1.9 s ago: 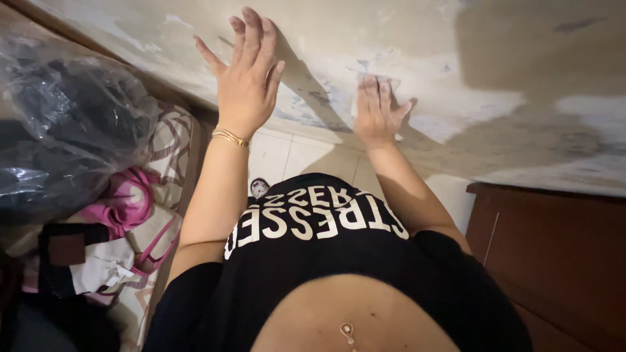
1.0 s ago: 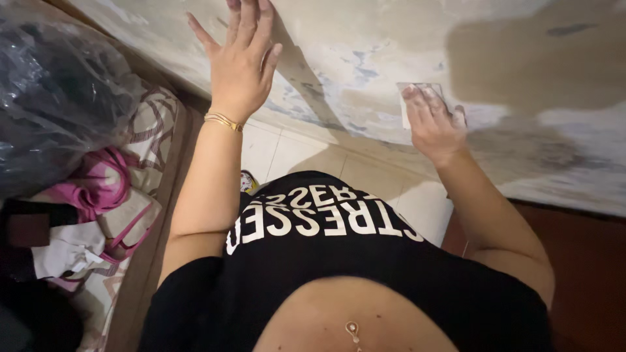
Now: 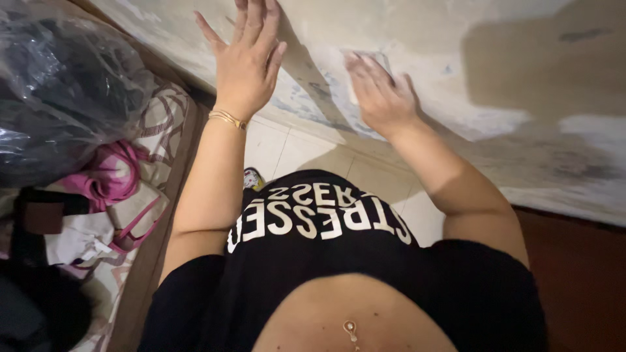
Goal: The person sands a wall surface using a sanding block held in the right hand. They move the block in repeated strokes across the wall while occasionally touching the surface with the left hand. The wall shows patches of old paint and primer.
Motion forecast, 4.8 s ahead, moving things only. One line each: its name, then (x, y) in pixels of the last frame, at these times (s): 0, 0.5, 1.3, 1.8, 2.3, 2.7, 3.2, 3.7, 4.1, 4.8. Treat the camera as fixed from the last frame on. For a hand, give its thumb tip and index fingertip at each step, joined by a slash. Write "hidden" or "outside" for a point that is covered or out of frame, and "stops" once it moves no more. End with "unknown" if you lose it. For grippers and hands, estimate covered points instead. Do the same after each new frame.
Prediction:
folded sandpaper sheet: (368, 76) (431, 104) (443, 103) (445, 99) (375, 46) (469, 98) (412, 68) (405, 60) (518, 95) (445, 93)
right hand: (365, 82)/(353, 57) (422, 106)/(419, 88) (428, 102)/(424, 81) (441, 97)/(438, 77) (384, 62)/(371, 34) (463, 101)/(456, 81) (421, 81)/(401, 51) (403, 74)/(392, 43) (504, 86)/(506, 66) (439, 98)/(434, 72)

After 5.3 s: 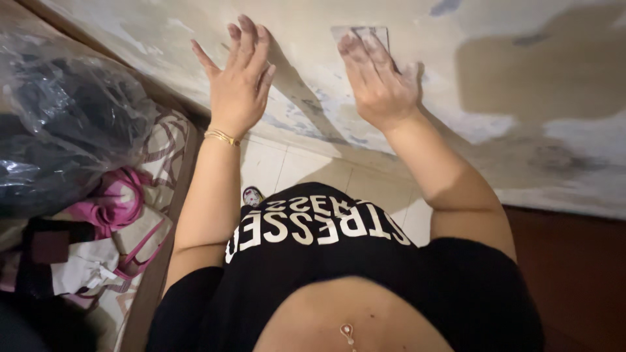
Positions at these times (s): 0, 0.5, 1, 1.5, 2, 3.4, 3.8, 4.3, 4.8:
folded sandpaper sheet: (361, 52) (377, 65) (410, 102) (368, 36) (386, 1) hidden (333, 66) (329, 19) hidden
left hand: (271, 68)/(262, 27) (272, 69)/(263, 27) (274, 73)/(266, 33) (271, 69)/(263, 28) (271, 70)/(263, 29) (268, 70)/(263, 29) (266, 71)/(262, 31) (261, 73)/(260, 35) (255, 74)/(260, 37)
right hand: (364, 69)/(354, 48) (372, 72)/(363, 53) (403, 101)/(398, 83) (366, 54)/(354, 23) (385, 41)/(369, 3) (330, 21)/outside (329, 73)/(317, 49) (325, 46)/(311, 11) (322, 13)/outside

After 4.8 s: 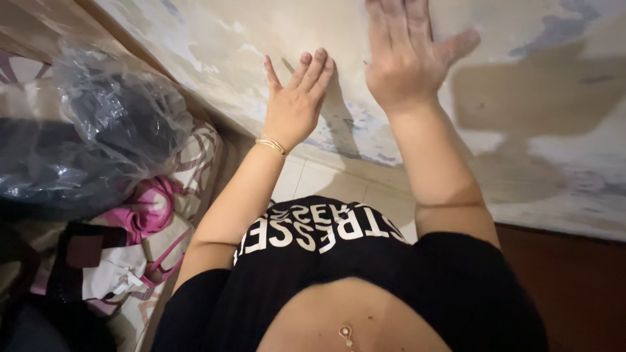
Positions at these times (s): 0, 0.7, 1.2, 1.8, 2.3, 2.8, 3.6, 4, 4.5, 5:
folded sandpaper sheet: hidden hidden (363, 110) (372, 46) (398, 51) (364, 41) outside outside hidden hidden
left hand: (318, 92)/(329, 59) (302, 90)/(327, 57) (348, 119)/(354, 106) (363, 68)/(368, 24) (413, 62)/(389, 32) (377, 49)/(352, 17) outside outside outside outside

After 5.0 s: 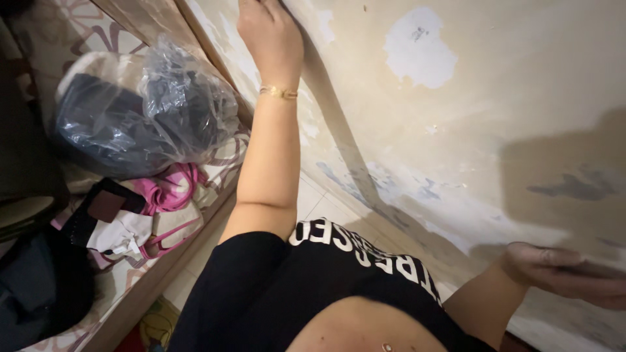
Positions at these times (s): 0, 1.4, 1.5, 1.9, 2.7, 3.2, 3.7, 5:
folded sandpaper sheet: hidden (313, 40) (335, 48) (327, 43) (311, 34) (361, 108) (289, 42) hidden
left hand: outside (328, 50)/(316, 27) (347, 75)/(332, 46) (332, 45)/(324, 26) (328, 47)/(313, 23) (376, 124)/(357, 100) (303, 48)/(293, 33) (284, 34)/(282, 31)
right hand: (576, 259)/outside (576, 260)/outside (574, 257)/outside (578, 255)/(624, 276) (573, 253)/outside (567, 254)/outside (569, 255)/outside (567, 255)/(617, 280)

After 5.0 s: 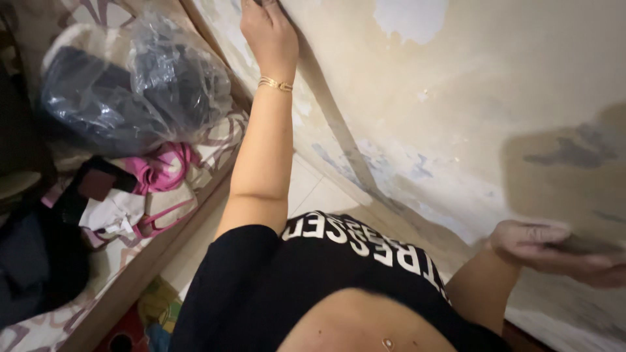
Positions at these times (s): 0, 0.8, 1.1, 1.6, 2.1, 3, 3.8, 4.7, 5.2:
folded sandpaper sheet: hidden (302, 31) outside (330, 57) (312, 35) outside (334, 60) (322, 21) outside
left hand: outside (315, 55)/(297, 22) (288, 16)/outside (341, 80)/(321, 48) (322, 55)/(299, 21) (305, 22)/outside (342, 76)/(323, 43) unknown
right hand: (562, 233)/(612, 258) (568, 231)/(616, 250) (567, 228)/(619, 247) (565, 227)/(624, 242) (564, 228)/(619, 246) (562, 231)/(618, 252) (559, 231)/(617, 248) stops

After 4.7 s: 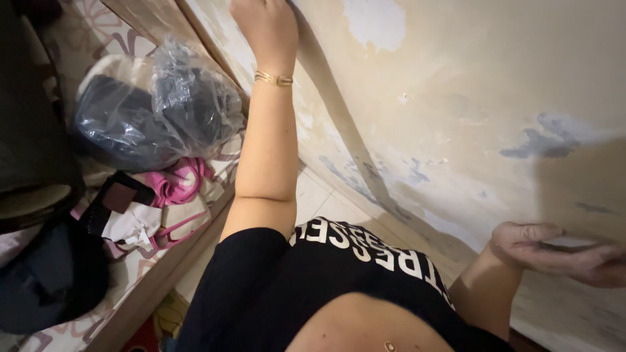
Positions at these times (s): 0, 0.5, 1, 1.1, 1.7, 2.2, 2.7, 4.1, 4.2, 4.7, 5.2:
folded sandpaper sheet: (313, 40) (304, 18) (323, 61) (325, 60) outside hidden hidden hidden hidden hidden (315, 38)

